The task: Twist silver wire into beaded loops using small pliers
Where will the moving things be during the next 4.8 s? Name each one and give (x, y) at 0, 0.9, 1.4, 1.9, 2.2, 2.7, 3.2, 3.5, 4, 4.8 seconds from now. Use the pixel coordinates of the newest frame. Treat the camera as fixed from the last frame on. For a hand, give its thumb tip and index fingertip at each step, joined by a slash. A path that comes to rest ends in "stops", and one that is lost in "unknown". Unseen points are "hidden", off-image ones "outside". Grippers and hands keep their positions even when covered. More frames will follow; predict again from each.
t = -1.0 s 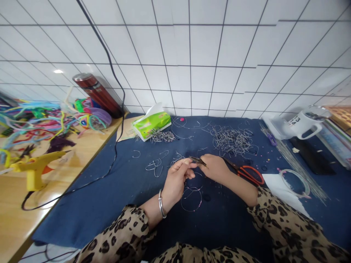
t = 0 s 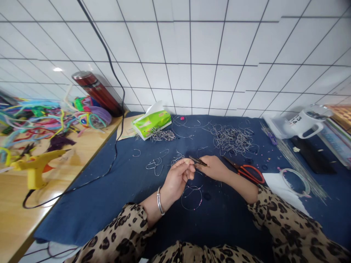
small pliers: (201, 162) (199, 161) (200, 161) (200, 161) (201, 159) (201, 161) (201, 161) (204, 158) (210, 172) (201, 171)
left hand: (190, 162)/(193, 163) (190, 163)/(193, 164) (190, 163)/(194, 164) (189, 160)/(192, 162) (189, 162)/(191, 162) (188, 168)/(189, 172) (191, 171)/(191, 175) (191, 171)/(193, 174) (191, 170)/(190, 174) (191, 170)/(190, 175)
right hand: (196, 166)/(203, 169) (199, 163)/(203, 164) (199, 163)/(204, 165) (199, 164)/(204, 165) (201, 163)/(206, 163) (200, 164)/(205, 163) (201, 164)/(205, 163) (205, 163)/(209, 162) (212, 174)/(215, 170) (208, 168)/(205, 167)

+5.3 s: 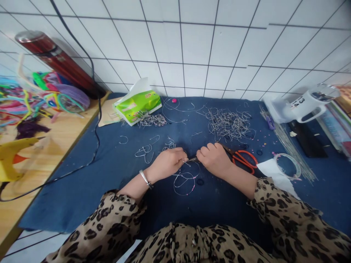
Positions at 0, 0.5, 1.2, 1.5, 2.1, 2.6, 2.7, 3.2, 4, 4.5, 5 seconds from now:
silver wire loop with beads: (190, 169) (192, 169) (195, 170) (195, 172) (194, 172) (195, 172) (195, 172) (196, 172) (199, 172) stops
left hand: (184, 158)/(185, 162) (184, 158)/(186, 162) (189, 161)/(191, 162) (189, 162)/(190, 164) (189, 162)/(189, 165) (190, 162)/(190, 165) (190, 163)/(191, 165) (193, 161)/(191, 166) (192, 159)/(192, 160) (192, 159)/(191, 160) (191, 163)/(192, 162)
right hand: (202, 155)/(200, 154) (207, 155)/(206, 156) (209, 156)/(208, 158) (209, 155)/(208, 158) (209, 155)/(207, 158) (209, 155)/(207, 158) (209, 155)/(207, 158) (209, 155)/(207, 158) (209, 157)/(208, 159) (204, 166)/(206, 164) (205, 165)/(205, 165)

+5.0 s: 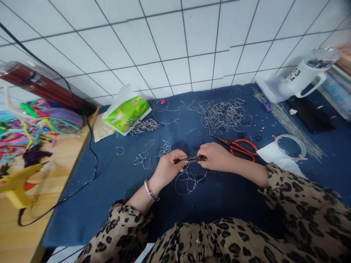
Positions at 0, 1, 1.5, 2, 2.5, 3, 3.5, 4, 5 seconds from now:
silver wire loop with beads: (196, 170) (196, 170) (197, 171) (198, 172) (196, 170) (197, 166) (199, 161) (198, 162) (193, 163)
left hand: (186, 162)/(187, 160) (183, 164)/(188, 163) (184, 165)/(188, 164) (186, 164)/(188, 164) (186, 161)/(186, 161) (187, 159)/(186, 159) (188, 154)/(187, 156) (188, 155)/(186, 154) (184, 160)/(187, 150)
right hand: (201, 161)/(202, 161) (200, 162)/(201, 161) (200, 163)/(202, 162) (200, 163)/(202, 163) (205, 157)/(205, 155) (205, 152)/(206, 154) (207, 148)/(208, 151) (206, 147)/(207, 151) (204, 154)/(205, 154)

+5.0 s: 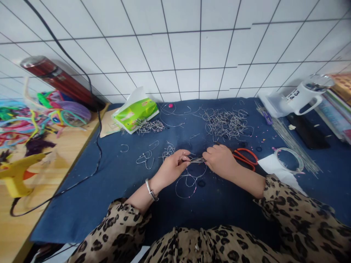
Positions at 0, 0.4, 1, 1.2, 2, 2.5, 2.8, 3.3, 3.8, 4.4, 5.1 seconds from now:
silver wire loop with beads: (196, 167) (196, 168) (197, 167) (196, 167) (196, 166) (196, 167) (196, 167) (195, 167) (194, 170) (191, 171) (189, 167)
left hand: (188, 163)/(191, 154) (187, 162)/(192, 151) (190, 163)/(192, 154) (188, 162)/(191, 154) (187, 162)/(192, 154) (188, 161)/(192, 154) (188, 162)/(192, 154) (187, 162)/(194, 157) (186, 163)/(190, 160) (184, 162)/(187, 165) (179, 154)/(183, 158)
right hand: (207, 159)/(208, 159) (206, 159)/(207, 159) (206, 160)/(207, 159) (206, 160)/(207, 159) (206, 160)/(206, 158) (207, 155)/(207, 157) (206, 156)/(207, 158) (203, 157)/(197, 149) (196, 159)/(201, 158) (189, 160)/(189, 158) (201, 165)/(199, 159)

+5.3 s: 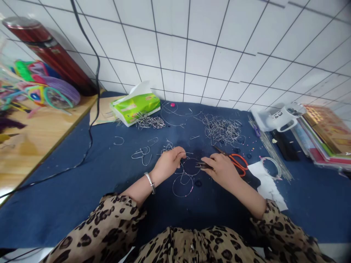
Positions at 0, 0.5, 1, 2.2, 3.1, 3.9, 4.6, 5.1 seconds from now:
small pliers: (206, 165) (204, 160) (201, 159) (202, 162) stops
silver wire loop with beads: (191, 167) (193, 168) (196, 169) (197, 171) (197, 170) (197, 171) (199, 168) (200, 169)
left hand: (182, 154)/(186, 157) (184, 153)/(187, 157) (187, 155)/(189, 159) (192, 159)/(192, 159) (190, 161)/(193, 156) (191, 160)/(193, 158) (192, 159)/(194, 159) (193, 160)/(194, 161)
right hand: (205, 169)/(203, 160) (206, 163)/(208, 158) (208, 155)/(206, 158) (209, 159)/(209, 161) (208, 163)/(207, 164) (208, 163)/(207, 164) (210, 159)/(208, 159) (209, 159)/(208, 161)

